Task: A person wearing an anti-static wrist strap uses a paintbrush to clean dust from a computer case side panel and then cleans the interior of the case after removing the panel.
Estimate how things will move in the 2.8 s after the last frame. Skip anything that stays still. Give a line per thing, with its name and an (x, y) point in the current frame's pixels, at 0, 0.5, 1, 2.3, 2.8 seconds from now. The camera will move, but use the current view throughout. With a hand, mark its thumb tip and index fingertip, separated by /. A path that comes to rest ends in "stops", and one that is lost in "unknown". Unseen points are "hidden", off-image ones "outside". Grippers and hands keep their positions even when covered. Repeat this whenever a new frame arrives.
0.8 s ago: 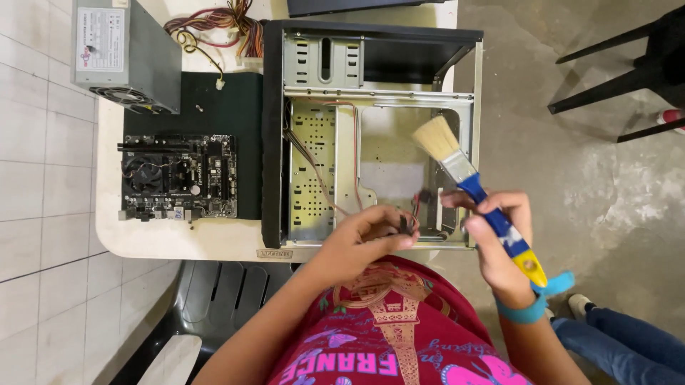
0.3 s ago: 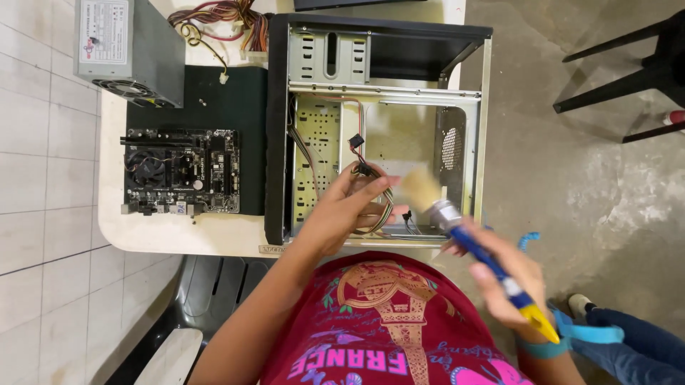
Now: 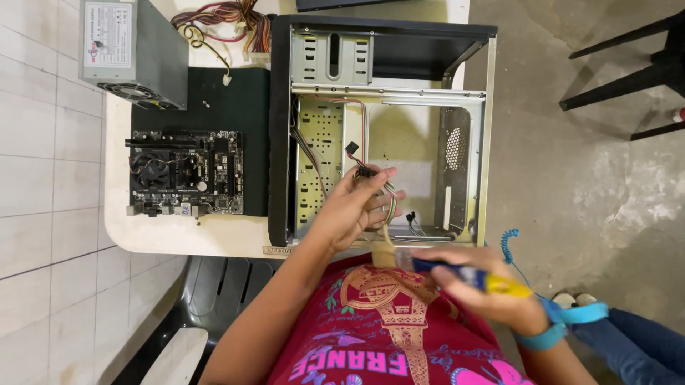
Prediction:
blue and yellow paintbrush: (449, 271) (457, 260) (494, 179) (518, 177) (478, 200)
bundle of case wires with black connectors: (374, 182) (378, 167) (404, 187) (434, 231) (434, 215)
left hand: (385, 178)/(387, 172) (388, 159)/(380, 158) (416, 189)/(410, 182) (435, 227)/(444, 242) (439, 224)/(440, 217)
right hand: (436, 265)/(418, 247) (439, 257)/(428, 231) (477, 192)/(468, 173) (525, 206)/(531, 187) (446, 223)/(463, 205)

